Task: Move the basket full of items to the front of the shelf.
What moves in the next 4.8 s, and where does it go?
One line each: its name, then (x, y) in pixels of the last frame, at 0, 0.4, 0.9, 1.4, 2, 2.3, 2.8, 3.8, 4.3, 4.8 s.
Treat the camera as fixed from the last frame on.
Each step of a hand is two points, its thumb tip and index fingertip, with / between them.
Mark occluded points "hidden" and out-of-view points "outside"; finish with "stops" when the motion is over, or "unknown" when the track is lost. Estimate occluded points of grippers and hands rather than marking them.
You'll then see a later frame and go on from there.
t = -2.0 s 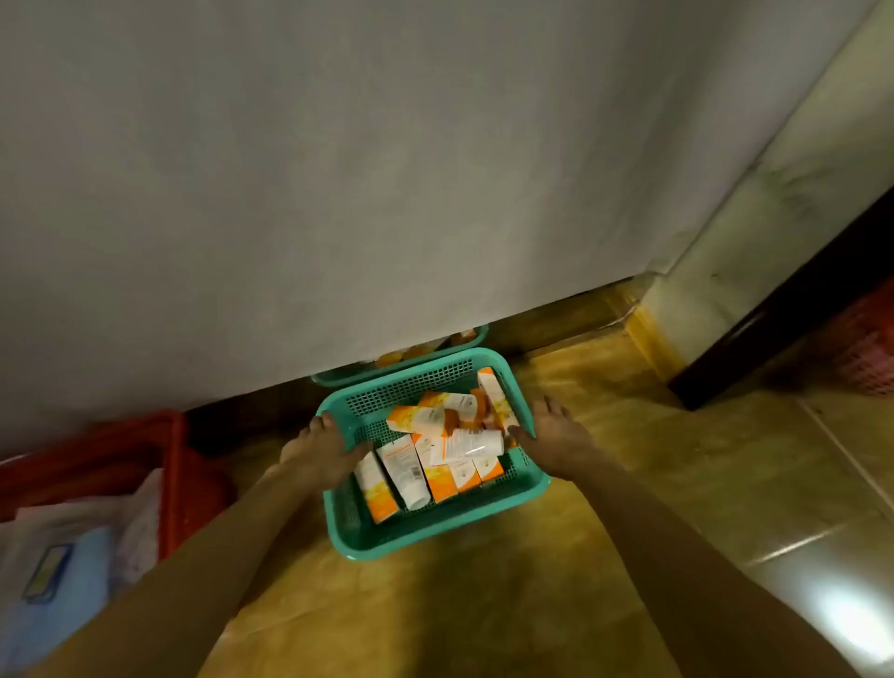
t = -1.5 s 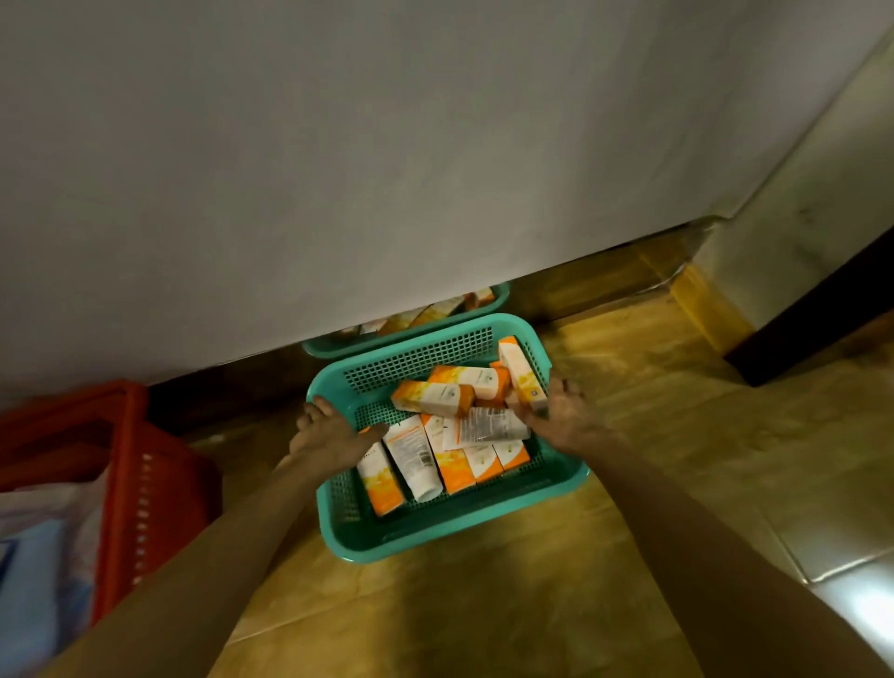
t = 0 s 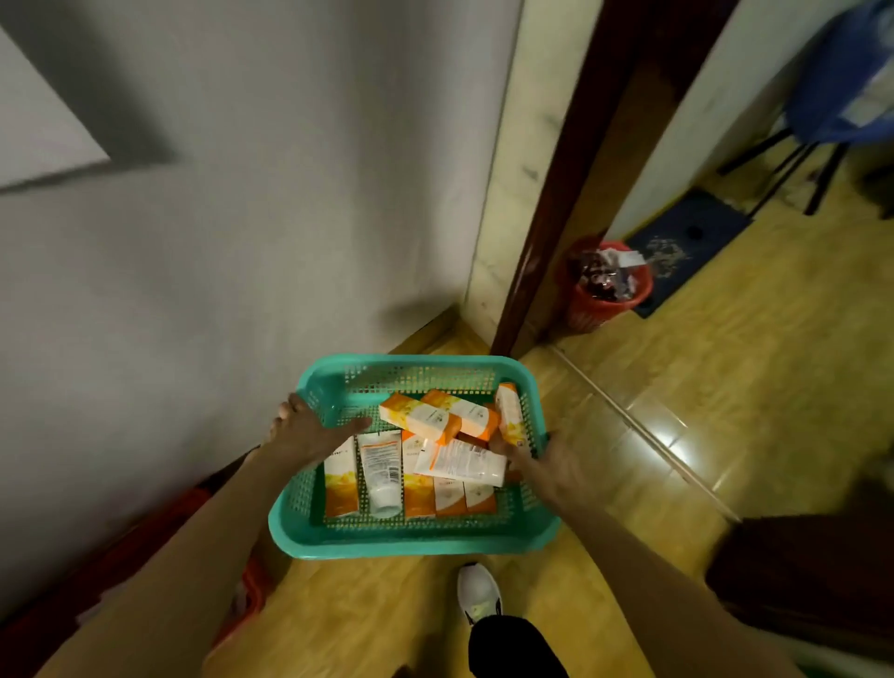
green plastic basket: (416, 456) outside hidden hidden hidden hidden hidden hidden hidden hidden
left hand: (373, 418)/(298, 391) (448, 503)/(339, 404) outside outside unknown
right hand: (496, 437)/(530, 449) (680, 638)/(726, 662) outside unknown

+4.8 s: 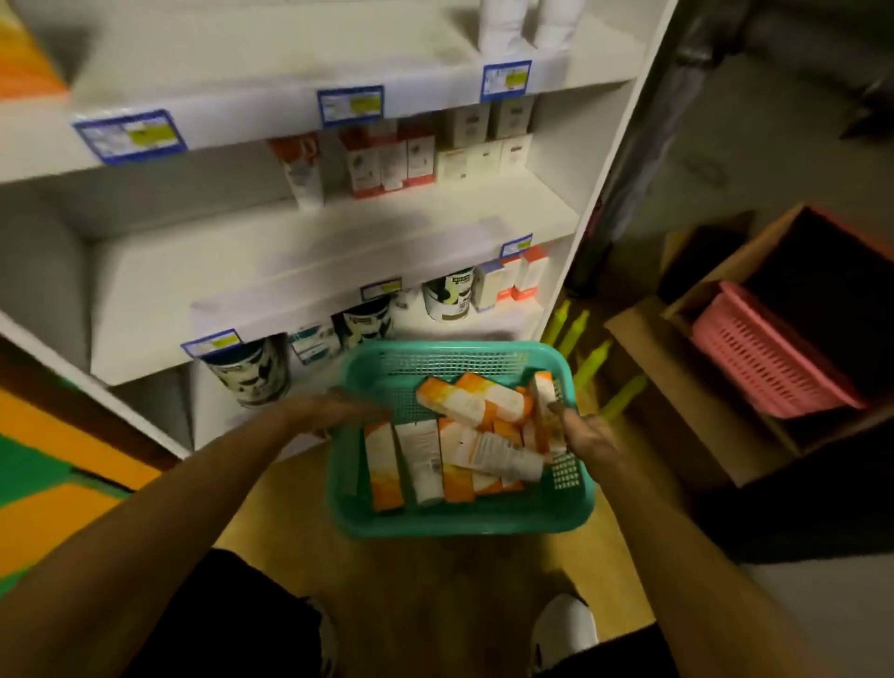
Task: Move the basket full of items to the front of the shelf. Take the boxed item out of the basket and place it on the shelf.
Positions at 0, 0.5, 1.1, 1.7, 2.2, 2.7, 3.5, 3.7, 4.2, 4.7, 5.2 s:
green plastic basket: (462, 439) (458, 483) (459, 461) stops
orange and white carton: (455, 403) (455, 403) (455, 403) (464, 438) (459, 449) (442, 393) (243, 104) outside outside stops
orange and white carton: (493, 397) (493, 397) (493, 397) (488, 432) (494, 432) (496, 440) (384, 257) (339, 129) outside outside outside
left hand: (389, 407)/(370, 418) (410, 438)/(395, 439) (417, 444)/(409, 446) (455, 458)/(451, 430) (444, 465)/(442, 437) (446, 422)/(437, 400) (300, 193)/(254, 157) (217, 56)/(165, 14) (180, 10)/outside (181, 10)/outside (360, 307)/(326, 239)
right hand: (551, 399)/(561, 430) (535, 440)/(543, 468) (524, 455)/(544, 473) (494, 459)/(505, 440) (493, 447)/(503, 441) (503, 439)/(522, 425) (373, 203)/(407, 167) (316, 46)/outside outside outside (410, 300)/(446, 256)

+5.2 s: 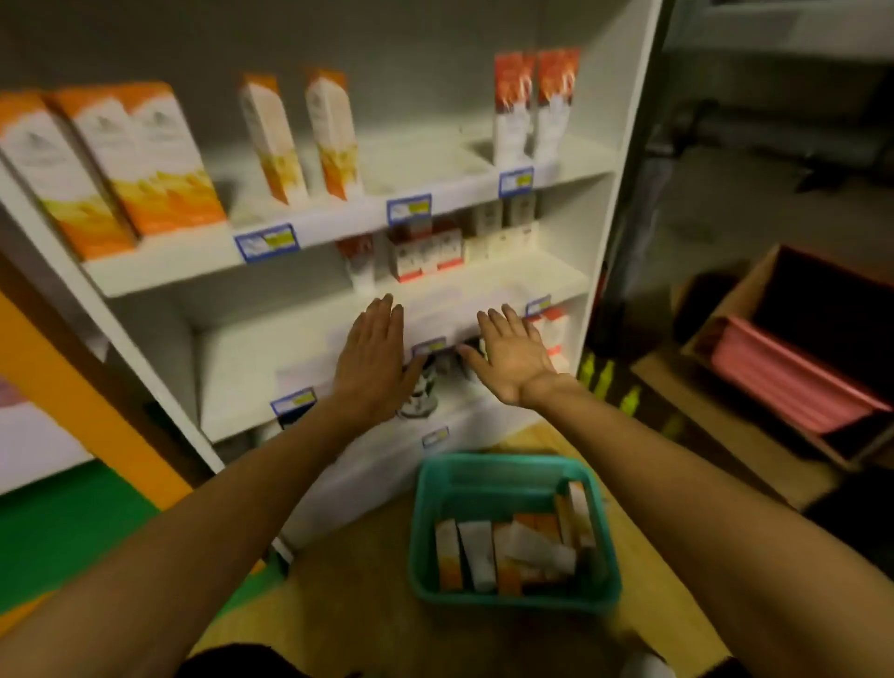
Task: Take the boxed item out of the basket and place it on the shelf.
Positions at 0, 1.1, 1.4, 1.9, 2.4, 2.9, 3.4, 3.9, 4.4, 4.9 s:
white tube with orange stripe: (478, 554) (481, 536) (484, 522) (445, 418) (404, 196) (416, 124) (411, 120) (412, 102) stops
white tube with orange stripe: (539, 549) (531, 544) (538, 525) (492, 409) (468, 199) (462, 120) (451, 111) (449, 144) stops
left hand: (424, 351)/(395, 302) (496, 571)/(464, 535) (491, 559)/(466, 534) (457, 459)/(435, 428) (431, 249)/(395, 215) (433, 165)/(403, 129) (424, 159)/(404, 127) (440, 152)/(395, 106) (504, 338)/(493, 293) (492, 522)/(476, 494)
right hand: (462, 343)/(485, 309) (556, 562)/(554, 542) (553, 549)/(558, 530) (489, 447)/(504, 427) (453, 248)/(478, 222) (455, 154)/(480, 135) (440, 133)/(458, 119) (460, 162)/(472, 160) (530, 331)/(544, 300) (535, 520)/(552, 485)

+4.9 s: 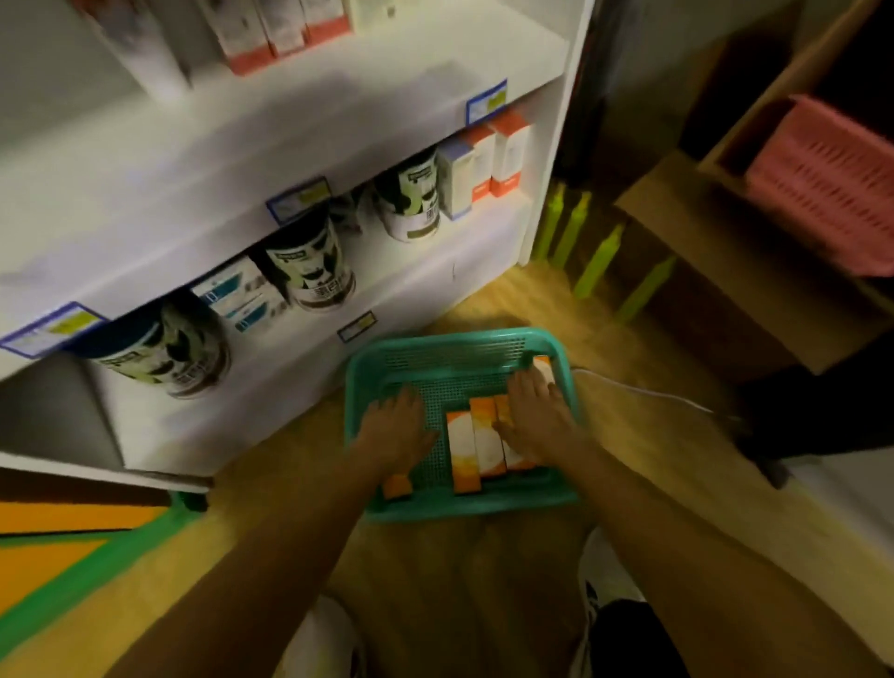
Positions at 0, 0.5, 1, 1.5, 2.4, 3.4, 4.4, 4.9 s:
orange and white carton: (397, 479) (397, 477) (400, 473) (284, 336) hidden hidden hidden hidden
orange and white carton: (462, 452) (461, 452) (462, 462) (403, 301) hidden outside stops
orange and white carton: (543, 372) (543, 372) (543, 372) (543, 372) hidden hidden (543, 392) (548, 410)
left hand: (439, 429)/(417, 393) (412, 449)/(397, 408) (398, 471)/(402, 437) (287, 327)/(279, 254) unknown
right hand: (491, 417)/(511, 369) (449, 457)/(458, 406) (457, 450)/(452, 427) (399, 298)/(397, 247) unknown

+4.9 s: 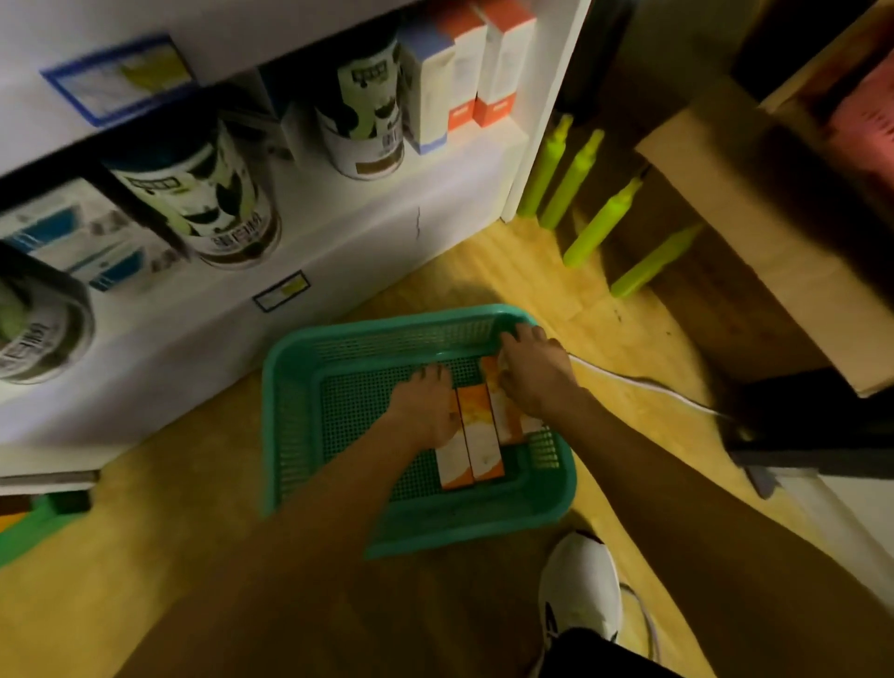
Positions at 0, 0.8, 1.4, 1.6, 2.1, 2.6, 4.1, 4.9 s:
orange and white carton: (451, 450) (432, 424) (194, 279) outside hidden hidden hidden hidden
orange and white carton: (522, 398) (511, 385) (340, 182) outside hidden hidden hidden hidden
left hand: (463, 414)/(442, 366) (435, 437)/(431, 392) (24, 286)/(4, 121) unknown
right hand: (499, 369)/(503, 343) (505, 383)/(504, 349) (237, 182)/(173, 73) unknown

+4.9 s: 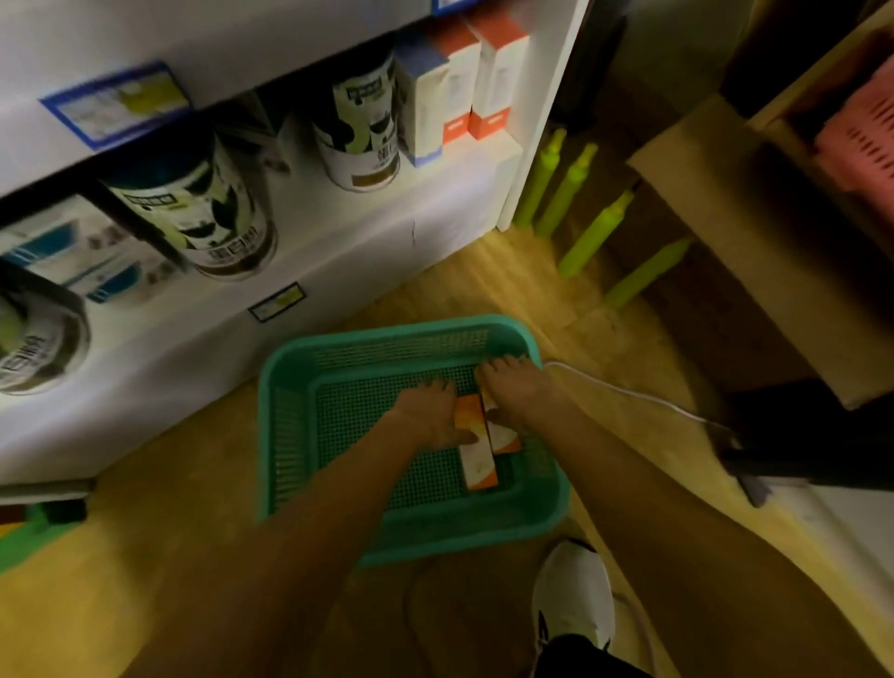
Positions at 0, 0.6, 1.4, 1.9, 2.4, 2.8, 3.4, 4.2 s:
orange and white carton: (475, 443) (472, 441) (165, 360) hidden hidden hidden hidden hidden
orange and white carton: (499, 419) (500, 426) (397, 370) hidden hidden hidden hidden hidden
left hand: (476, 435)/(450, 389) (473, 447)/(454, 392) (211, 347)/(202, 255) unknown
right hand: (489, 413)/(487, 363) (500, 423)/(496, 373) (408, 351)/(412, 296) unknown

